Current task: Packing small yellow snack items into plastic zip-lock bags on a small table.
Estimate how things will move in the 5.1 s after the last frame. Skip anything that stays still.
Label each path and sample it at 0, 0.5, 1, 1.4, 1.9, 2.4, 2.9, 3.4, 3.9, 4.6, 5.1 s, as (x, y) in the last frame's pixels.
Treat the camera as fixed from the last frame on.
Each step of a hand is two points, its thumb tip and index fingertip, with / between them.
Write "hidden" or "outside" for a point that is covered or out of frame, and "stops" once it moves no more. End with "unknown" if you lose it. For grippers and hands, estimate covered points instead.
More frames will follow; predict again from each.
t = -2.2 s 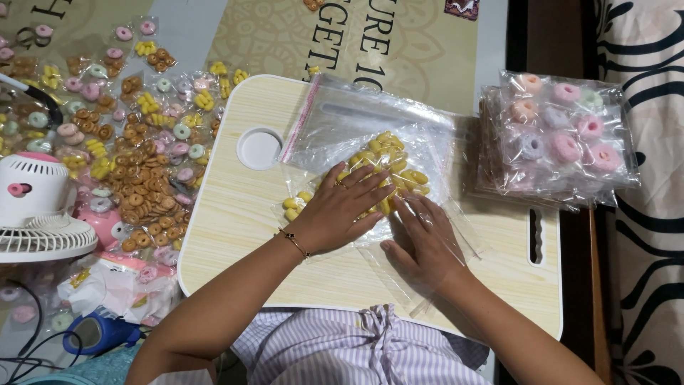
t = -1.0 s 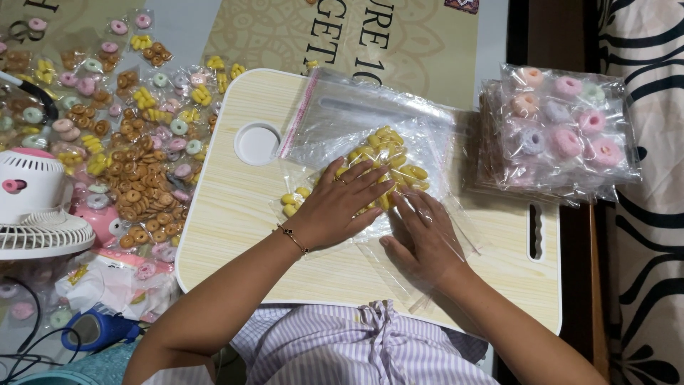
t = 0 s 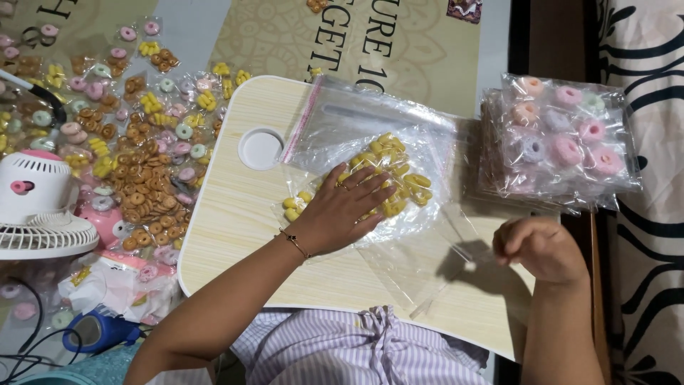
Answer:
small packet of yellow snacks: (296, 204) (296, 204) (296, 204) (296, 204) (300, 199) (375, 242) (502, 275) (446, 273) hidden hidden hidden
left hand: (380, 219)/(394, 187) (382, 217)/(399, 191) (379, 205)/(380, 186) (139, 174)/(140, 157) (306, 236)/(306, 202) (376, 267)/(379, 241) (369, 257)/(361, 206) (361, 244)/(365, 196) (367, 216)/(378, 181) stops
right hand: (533, 238)/(512, 251) (440, 210)/(435, 198) (465, 204)/(456, 195) (470, 201)/(461, 195) (471, 200)/(464, 194) (450, 243)/(452, 217) (519, 272)/(520, 253) (441, 286)/(438, 267) (400, 282)/(396, 239) (385, 245)/(376, 206) (381, 249)/(373, 213)

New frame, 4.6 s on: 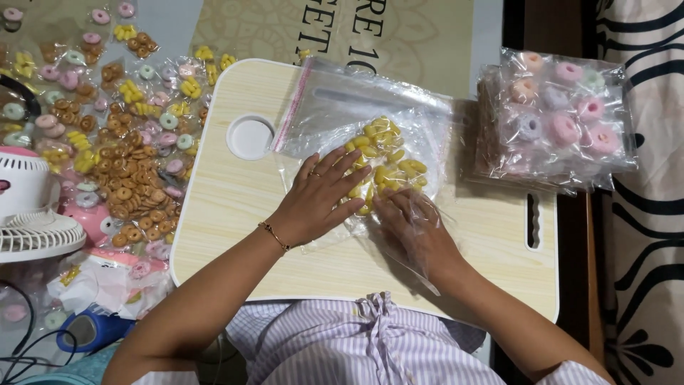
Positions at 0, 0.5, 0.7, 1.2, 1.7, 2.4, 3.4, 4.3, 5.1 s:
left hand: (363, 205)/(369, 172) (364, 206)/(370, 174) (363, 206)/(369, 175) (362, 206)/(369, 176) (357, 198)/(368, 175) (359, 204)/(375, 180) (364, 214)/(380, 185) stops
right hand: (381, 235)/(371, 196) (377, 239)/(368, 203) (377, 242)/(368, 206) (377, 242)/(364, 207) (393, 243)/(382, 218) (370, 243)/(357, 210) (373, 237)/(388, 185) (379, 229)/(384, 189) (380, 232)/(382, 187)

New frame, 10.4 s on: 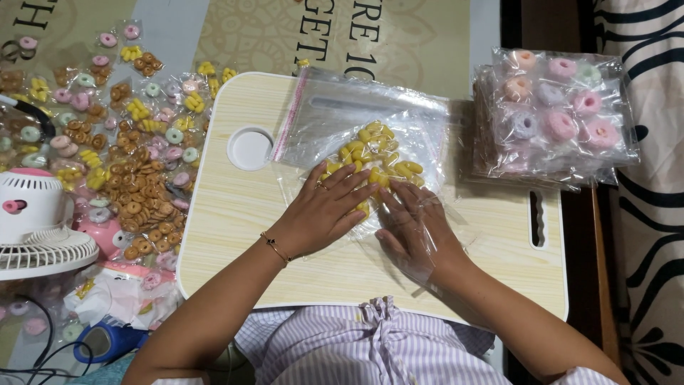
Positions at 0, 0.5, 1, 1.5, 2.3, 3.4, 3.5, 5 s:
left hand: (365, 216)/(378, 188) (365, 216)/(379, 189) (365, 215)/(378, 188) (365, 215)/(378, 187) (364, 215)/(378, 187) outside outside (386, 194)/(399, 162)
right hand: (380, 234)/(380, 188) (382, 234)/(380, 188) (380, 232)/(380, 189) (380, 233)/(380, 188) (380, 231)/(381, 189) (384, 236)/(385, 191) (384, 235)/(385, 189) (435, 276)/(420, 250)

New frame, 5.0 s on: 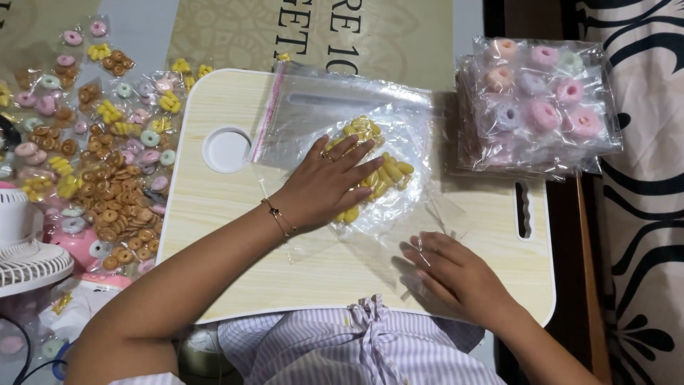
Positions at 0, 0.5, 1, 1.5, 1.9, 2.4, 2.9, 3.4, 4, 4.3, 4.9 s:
small packet of yellow snacks: hidden (472, 278) (475, 266) (478, 278) (479, 274) (496, 269) (486, 201) (476, 193) (482, 216) (477, 216) (480, 225)
small packet of yellow snacks: (125, 128) (125, 128) (125, 128) (125, 128) (125, 128) (125, 128) (125, 128) (125, 128) (125, 163) (115, 171) (83, 69)
left hand: (370, 193)/(382, 159) (388, 188)/(397, 155) (399, 178)/(408, 153) (397, 179)/(407, 150) (395, 177)/(406, 151) (317, 139)/(325, 90) (113, 174)/(98, 155) (130, 162)/(109, 143) (103, 163)/(96, 169) (113, 173)/(97, 187) (38, 72)/(28, 79)
right hand: (423, 275)/(406, 249) (465, 282)/(461, 269) (447, 203)/(453, 191) (481, 262)/(486, 268) (469, 285)/(474, 277) (488, 265)/(485, 257) (471, 198)/(478, 186) (462, 195)/(466, 175) (470, 220)/(473, 200) (466, 217)/(468, 203) (473, 222)/(472, 209)

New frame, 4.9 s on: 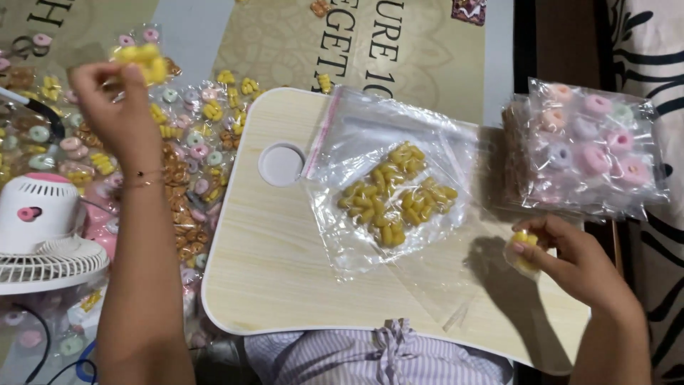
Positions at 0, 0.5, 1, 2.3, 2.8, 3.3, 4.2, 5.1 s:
small packet of yellow snacks: (524, 251) (498, 278) (540, 247) (537, 240) stops
small packet of yellow snacks: (142, 64) (475, 258) (539, 238) (544, 229) (544, 228) (541, 231) stops
left hand: (127, 68)/(117, 73) (460, 279)/(471, 253) (150, 223)/(146, 216) (183, 250)/(176, 243) (183, 256)/(180, 240) (226, 180)/(204, 158) (131, 144)/(149, 161) (221, 173)/(215, 151)
right hand: (518, 247)/(515, 235) (492, 276)/(501, 261) (515, 249)/(539, 222) (519, 236)/(529, 217) (520, 235)/(531, 213) (514, 236)/(528, 217) (521, 241)/(532, 216) (524, 241)/(534, 217)

